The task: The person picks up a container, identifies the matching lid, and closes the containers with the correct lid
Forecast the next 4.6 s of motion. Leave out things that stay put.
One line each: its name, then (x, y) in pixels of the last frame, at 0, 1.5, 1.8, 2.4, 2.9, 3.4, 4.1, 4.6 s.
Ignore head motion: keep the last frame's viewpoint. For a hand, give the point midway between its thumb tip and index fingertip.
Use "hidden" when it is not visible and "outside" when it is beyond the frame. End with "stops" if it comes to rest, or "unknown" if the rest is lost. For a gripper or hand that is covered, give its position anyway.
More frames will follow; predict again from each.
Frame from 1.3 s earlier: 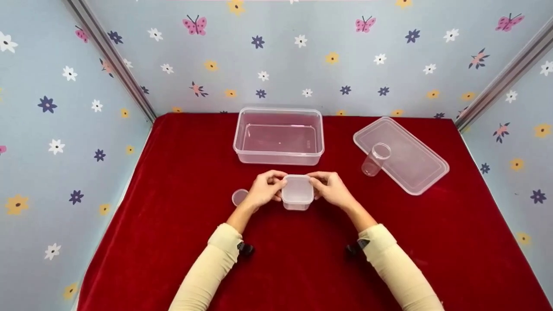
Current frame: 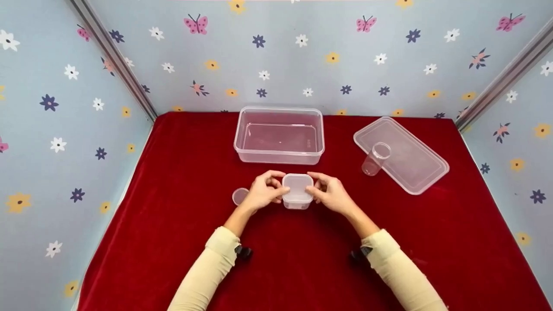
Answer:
left hand: (281, 179) (281, 180) (281, 180) (268, 170) (258, 166) (252, 165) (249, 165) (245, 165)
right hand: (301, 178) (299, 180) (299, 179) (303, 172) (295, 179) (289, 189) (290, 190) (296, 184)

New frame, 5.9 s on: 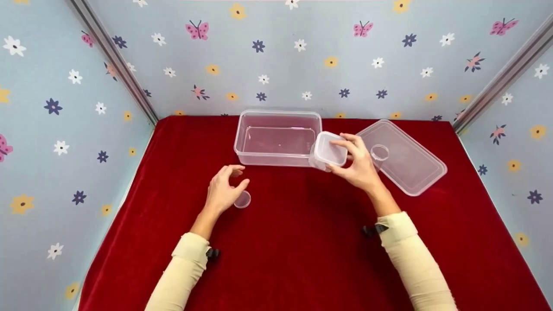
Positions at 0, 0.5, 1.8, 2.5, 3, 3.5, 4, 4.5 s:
small square plastic container with lid: (328, 151) (336, 135) (342, 116) (341, 125) (339, 137) stops
left hand: (240, 171) (241, 177) (242, 185) stops
right hand: (324, 151) (331, 134) (336, 114) (336, 123) (333, 135) (332, 137) (335, 139) (332, 133)

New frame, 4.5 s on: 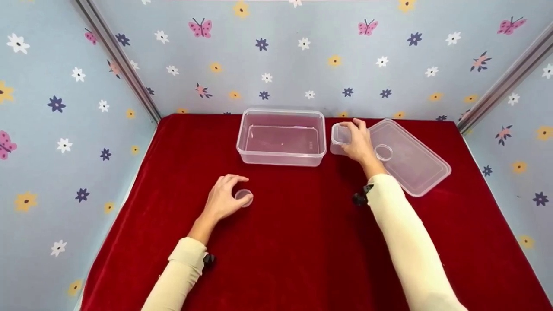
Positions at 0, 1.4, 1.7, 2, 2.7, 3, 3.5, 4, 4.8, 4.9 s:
left hand: (244, 184) (242, 193) (243, 194) (241, 195) stops
right hand: (335, 132) (340, 131) (343, 133) (346, 136) (357, 138) (360, 137) (365, 144) (365, 148) stops

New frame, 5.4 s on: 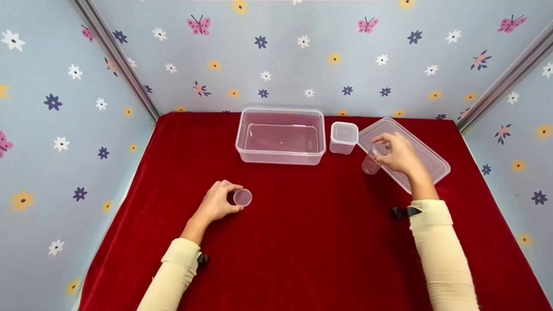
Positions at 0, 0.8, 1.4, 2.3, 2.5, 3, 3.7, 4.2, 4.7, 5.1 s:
small round clear lid: (243, 198) (242, 196) (243, 191) (250, 184) (252, 183) (256, 182) (255, 180) (260, 179) stops
clear cylindrical jar: (375, 158) (370, 160) (360, 163) (343, 168) (339, 170) (327, 177) (316, 184) stops
left hand: (237, 195) (237, 194) (238, 188) (245, 181) (246, 180) (250, 179) (249, 177) (254, 176) stops
right hand: (367, 147) (361, 148) (352, 151) (334, 156) (331, 159) (318, 167) (307, 175) (303, 178) stops

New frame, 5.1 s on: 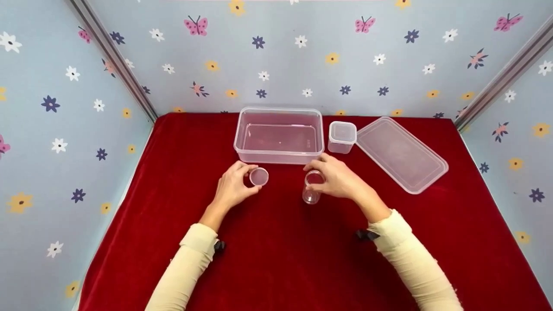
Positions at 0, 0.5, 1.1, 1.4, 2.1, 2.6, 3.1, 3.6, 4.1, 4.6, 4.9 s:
small round clear lid: (259, 176) (258, 173) (257, 167) (257, 164) (258, 161) (262, 159) (268, 154) (275, 152) (284, 151) (293, 152) (298, 152)
left hand: (253, 174) (251, 170) (250, 164) (250, 161) (252, 157) (256, 154) (262, 150) (270, 147) (278, 146) (287, 147) (291, 148)
right hand: (301, 176) (304, 167) (310, 161) (314, 158) (324, 154) (328, 149) (328, 147) (326, 149) (320, 150) (316, 150) (315, 150)

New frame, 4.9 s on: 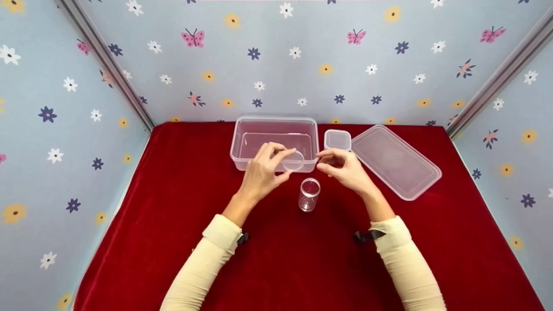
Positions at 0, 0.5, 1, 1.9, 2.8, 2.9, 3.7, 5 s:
small round clear lid: (293, 161) (297, 162) (303, 164) (307, 164) (309, 164) (308, 164) stops

